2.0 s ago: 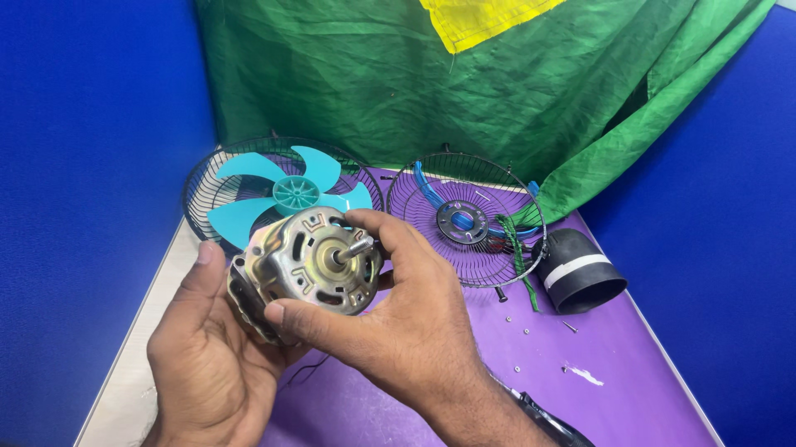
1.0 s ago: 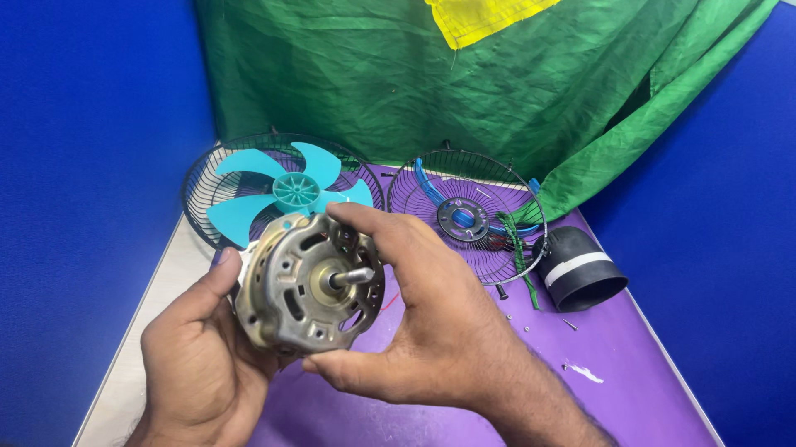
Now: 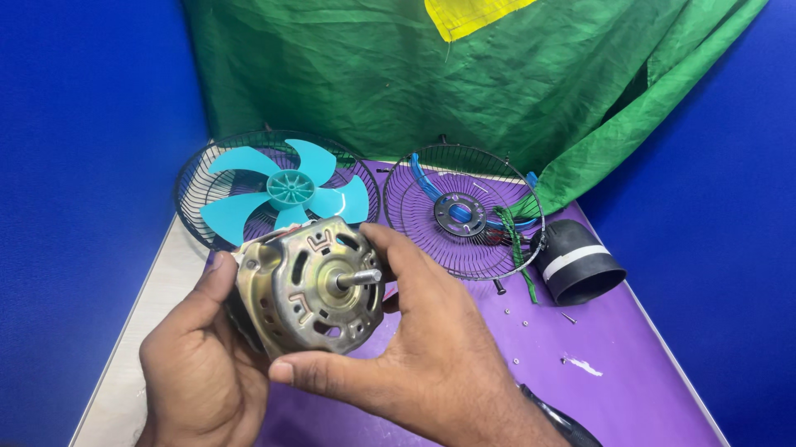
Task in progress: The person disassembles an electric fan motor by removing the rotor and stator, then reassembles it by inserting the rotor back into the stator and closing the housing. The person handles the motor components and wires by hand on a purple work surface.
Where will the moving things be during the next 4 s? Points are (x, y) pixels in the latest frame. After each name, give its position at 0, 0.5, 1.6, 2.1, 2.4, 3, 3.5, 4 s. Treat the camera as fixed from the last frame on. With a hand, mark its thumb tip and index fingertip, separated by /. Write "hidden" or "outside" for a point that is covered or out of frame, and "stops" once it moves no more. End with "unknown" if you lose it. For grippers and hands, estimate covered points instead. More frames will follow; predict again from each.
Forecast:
fan motor body with copper windings and shaft: (245, 304) (249, 301) (254, 293) (246, 297) (251, 295) (259, 304) (254, 312) (261, 315)
left hand: (213, 259)/(274, 241) (211, 263)/(269, 239) (216, 263)/(270, 239) (218, 264)/(272, 237) (209, 251)/(277, 229) (226, 256)/(285, 241) (221, 256)/(275, 244) (233, 255)/(293, 246)
right hand: (282, 374)/(358, 226) (285, 363)/(364, 236) (289, 341)/(371, 219) (286, 363)/(353, 231) (303, 375)/(364, 220) (323, 387)/(367, 224) (312, 387)/(360, 227) (321, 387)/(362, 226)

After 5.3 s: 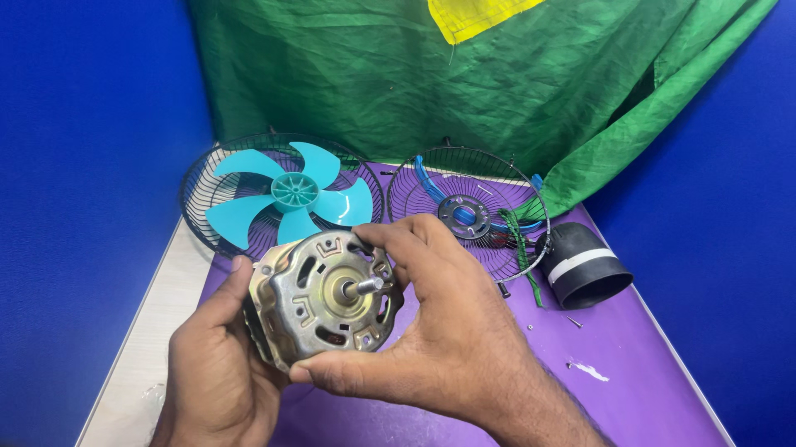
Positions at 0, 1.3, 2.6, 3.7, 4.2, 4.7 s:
fan motor body with copper windings and shaft: (259, 317) (279, 295) (268, 306) (293, 281) (287, 278) (285, 275)
brass-colored motor end cover: (330, 298) (337, 272) (342, 286) (476, 203) (455, 222) (455, 223)
left hand: (229, 258)/(288, 254) (252, 242)/(299, 243) (232, 244)/(290, 237) (210, 233)/(278, 223) (201, 235)/(261, 222) (197, 230)/(255, 211)
right hand: (307, 385)/(358, 231) (315, 324)/(379, 257) (348, 375)/(362, 208) (553, 224)/(461, 160) (522, 273)/(451, 178) (527, 277)/(445, 183)

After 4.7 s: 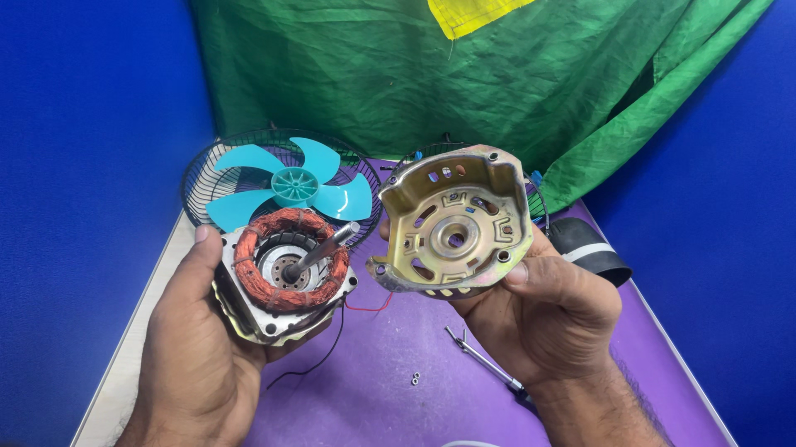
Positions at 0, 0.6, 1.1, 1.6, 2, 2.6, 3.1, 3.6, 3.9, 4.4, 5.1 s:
fan motor body with copper windings and shaft: (286, 276) (286, 276) (289, 278) (268, 283) (269, 284) (261, 279) (292, 294) (300, 300) (310, 305) (330, 302) (332, 306)
brass-colored motor end cover: (454, 223) (453, 223) (447, 222) (456, 219) (462, 222) (407, 281) (380, 341) (376, 361) stops
left hand: (201, 229)/(258, 212) (201, 230)/(261, 215) (205, 234)/(268, 220) (182, 231)/(272, 225) (203, 237)/(286, 225) (190, 235)/(274, 224) (266, 258)/(303, 238) (277, 247)/(322, 255) (290, 256)/(324, 264) (315, 264)/(346, 263) (327, 274)/(342, 264)
right hand: (526, 277)/(446, 184) (520, 269)/(448, 185) (495, 275)/(447, 185) (514, 274)/(458, 184) (526, 276)/(462, 189) (393, 311)/(421, 237) (381, 378)/(385, 300) (354, 317)/(360, 267) (336, 297)/(351, 275) (355, 282)/(364, 274) (355, 282)/(365, 273)

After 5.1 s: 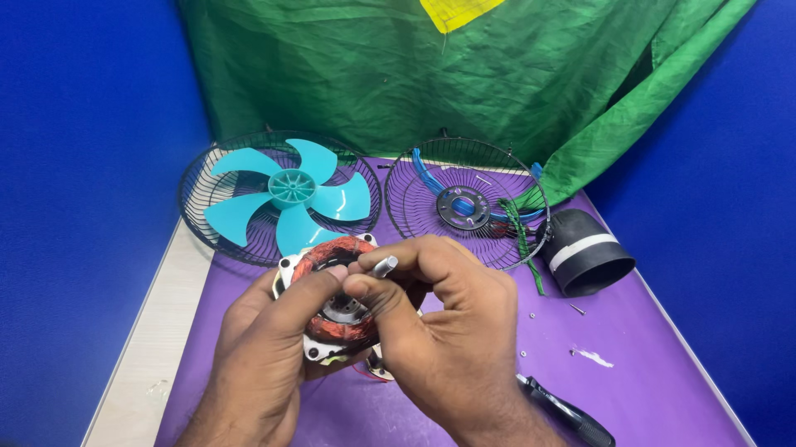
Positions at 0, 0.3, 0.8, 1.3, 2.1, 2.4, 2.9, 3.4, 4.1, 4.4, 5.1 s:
fan motor body with copper windings and shaft: (333, 305) (330, 309) (337, 316) (332, 320) (365, 312) (362, 314) (356, 312) (349, 316) (351, 316) (333, 315) (331, 312)
left hand: (327, 273)/(343, 260) (319, 272)/(339, 272) (320, 267)/(341, 271) (319, 274)/(335, 272) (416, 376)/(364, 253) (404, 374)/(357, 259) (381, 370)/(349, 258) (307, 274)/(323, 251) (327, 273)/(351, 275) (316, 276)/(342, 278) (304, 280)/(347, 265)
right hand: (355, 281)/(364, 272) (348, 288)/(369, 284) (351, 295)/(368, 289) (375, 312)/(349, 296) (392, 286)/(390, 267) (387, 296)/(383, 283) (385, 299)/(406, 247) (389, 279)/(361, 288) (385, 277)/(359, 284) (372, 295)/(353, 284) (373, 292)/(351, 285)

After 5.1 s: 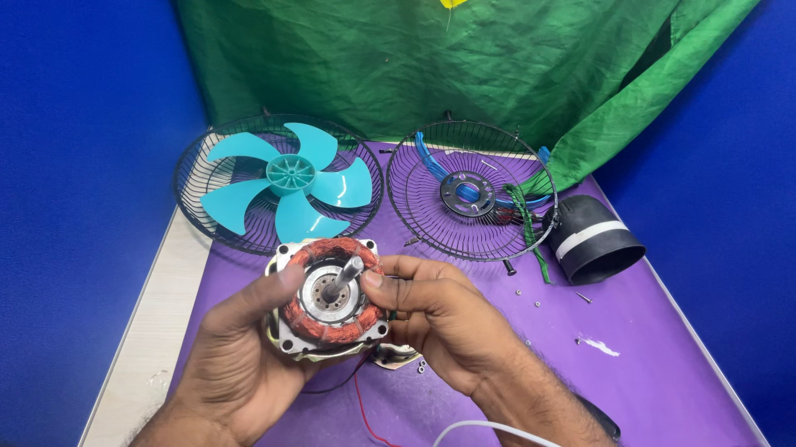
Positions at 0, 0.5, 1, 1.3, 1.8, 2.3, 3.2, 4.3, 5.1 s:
fan motor body with copper windings and shaft: (327, 299) (272, 299) (264, 296) (283, 337) (287, 350) (303, 355) (302, 350) (311, 302) (333, 243)
brass-colored motor end cover: (396, 353) (396, 353) (416, 256) (318, 249) (325, 289) (333, 307) (339, 304) (312, 316) (336, 294)
left hand: (298, 266)/(343, 251) (236, 276)/(277, 251) (224, 271)/(266, 254) (268, 281)/(307, 262) (283, 282)/(327, 264) (260, 262)/(334, 254) (269, 264)/(319, 253) (256, 312)/(328, 263) (327, 343)/(321, 221)
right hand: (370, 278)/(348, 272) (398, 332)/(409, 260) (408, 311)/(428, 208) (314, 335)/(345, 165) (333, 373)/(323, 209) (348, 386)/(337, 231) (339, 386)/(338, 235) (341, 323)/(333, 272) (364, 354)/(369, 215)

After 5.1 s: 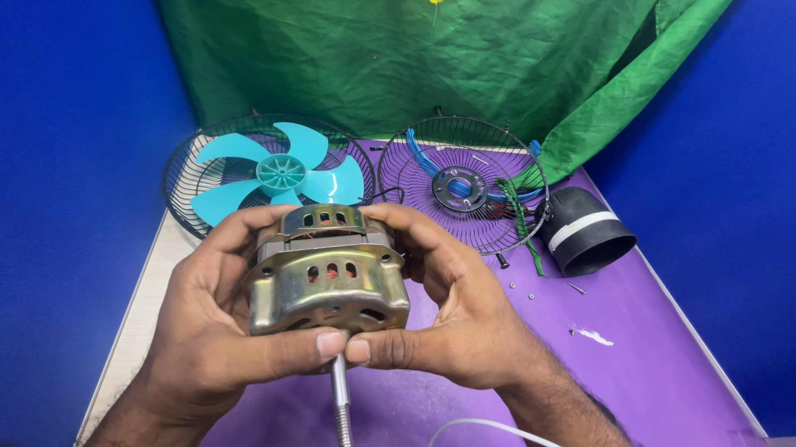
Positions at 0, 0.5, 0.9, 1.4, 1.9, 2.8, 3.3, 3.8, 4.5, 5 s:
fan motor body with copper windings and shaft: (326, 242) (285, 241) (254, 263) (305, 263) (350, 265) (359, 251) (357, 259) (342, 262) (347, 263) (338, 262)
brass-colored motor end cover: (328, 293) (287, 309) (252, 311) (300, 325) (344, 332) (354, 320) (349, 333) (343, 333) (343, 334) (338, 337)
long metal screw: hidden hidden (470, 320) (464, 289) (401, 255) (409, 249) (405, 261) hidden hidden hidden
left hand: (322, 342)/(314, 220) (286, 328)/(269, 237) (244, 315)/(243, 257) (289, 336)/(298, 263) (337, 375)/(348, 247) (350, 364)/(351, 231) (337, 359)/(344, 252) (331, 315)/(373, 278) (336, 309)/(373, 280) (330, 313)/(368, 281)
right hand: (359, 353)/(362, 214) (404, 279)/(419, 207) (475, 320)/(479, 311) (460, 275)/(462, 273) (407, 234)/(398, 231) (432, 236)/(404, 246) (413, 267)/(401, 261) (409, 273)/(404, 271) (414, 275)/(416, 257) (410, 265)/(415, 250)

